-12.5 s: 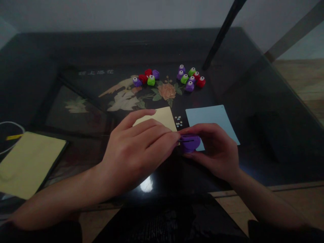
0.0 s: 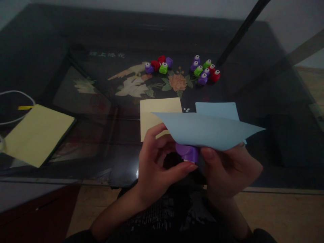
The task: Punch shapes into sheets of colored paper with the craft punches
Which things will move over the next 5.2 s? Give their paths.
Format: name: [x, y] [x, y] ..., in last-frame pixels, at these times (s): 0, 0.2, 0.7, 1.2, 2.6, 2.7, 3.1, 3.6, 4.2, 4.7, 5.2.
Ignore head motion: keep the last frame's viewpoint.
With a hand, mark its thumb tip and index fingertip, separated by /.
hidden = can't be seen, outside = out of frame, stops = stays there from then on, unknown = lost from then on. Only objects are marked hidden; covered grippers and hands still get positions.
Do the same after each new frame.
purple craft punch: [187, 153] [187, 149] [185, 148] [183, 144] [172, 134] [171, 134] [171, 137] [173, 138] [175, 140] [177, 141] [179, 138]
light blue paper sheet: [205, 130] [199, 128] [197, 126] [186, 120] [176, 112] [185, 111] [200, 96] [211, 103] [200, 72] [190, 78] [176, 74]
left hand: [199, 167]/[176, 131] [199, 165]/[188, 141] [198, 161]/[192, 139] [190, 150]/[189, 135] [173, 135]/[175, 128] [168, 130]/[174, 130] [169, 129]/[175, 134] [169, 136]/[169, 130] [171, 144]/[171, 132] [171, 147]/[169, 132] [176, 145]/[170, 133]
right hand: [196, 148]/[195, 149] [195, 140]/[197, 144] [192, 140]/[196, 144] [193, 136]/[191, 141] [184, 141]/[183, 123] [185, 137]/[184, 121] [175, 144]/[175, 126] [171, 148]/[175, 130] [173, 154]/[180, 139] [177, 154]/[183, 138] [183, 149]/[181, 136]

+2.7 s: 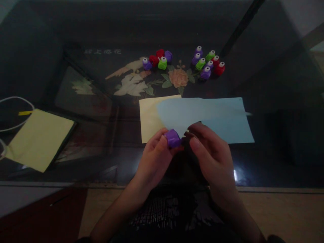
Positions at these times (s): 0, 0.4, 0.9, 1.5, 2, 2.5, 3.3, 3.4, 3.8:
purple craft punch: [173, 138] [173, 140] [175, 143] [177, 145] [179, 147] [181, 144] [181, 148] [180, 149] [180, 152]
light blue paper sheet: [187, 112] [203, 94] [217, 103] [203, 68] [192, 75] [175, 72] [172, 119] [172, 121] [173, 122]
left hand: [169, 135]/[176, 133] [170, 132]/[177, 137] [170, 142]/[170, 134] [173, 151]/[173, 136] [172, 154]/[171, 136] [178, 152]/[171, 138] [176, 149]/[173, 141] [176, 149]/[172, 141] [176, 155]/[176, 143]
right hand: [188, 141]/[186, 124] [177, 148]/[176, 130] [173, 154]/[177, 136] [175, 161]/[182, 146] [180, 160]/[185, 146] [186, 156]/[184, 143] [188, 159]/[189, 152] [187, 159]/[188, 152] [187, 160]/[186, 155]

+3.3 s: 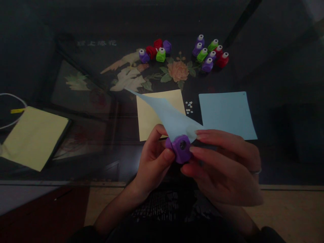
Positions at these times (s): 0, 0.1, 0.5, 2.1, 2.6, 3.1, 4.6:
purple craft punch: [179, 148] [179, 149] [179, 153] [184, 151] [186, 142] [188, 136] [241, 129]
light blue paper sheet: [170, 116] [170, 119] [171, 120] [173, 112] [159, 129] [210, 91] [170, 115]
left hand: [174, 150]/[171, 140] [174, 150]/[170, 140] [173, 157]/[175, 142] [192, 161]/[181, 141] [179, 143]/[175, 137] [186, 142]/[189, 128] [206, 136]/[203, 133]
right hand: [187, 160]/[188, 153] [186, 160]/[186, 154] [186, 161]/[185, 156] [195, 162]/[200, 155] [186, 146]/[191, 138] [197, 135]/[195, 125] [261, 141]/[230, 114]

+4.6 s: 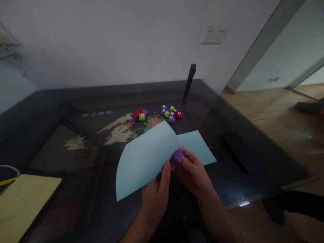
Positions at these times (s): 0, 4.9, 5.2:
light blue paper sheet: [146, 157] hidden [138, 158]
left hand: [168, 164]/[171, 164] [147, 171]/[147, 162] [146, 180]/[141, 177]

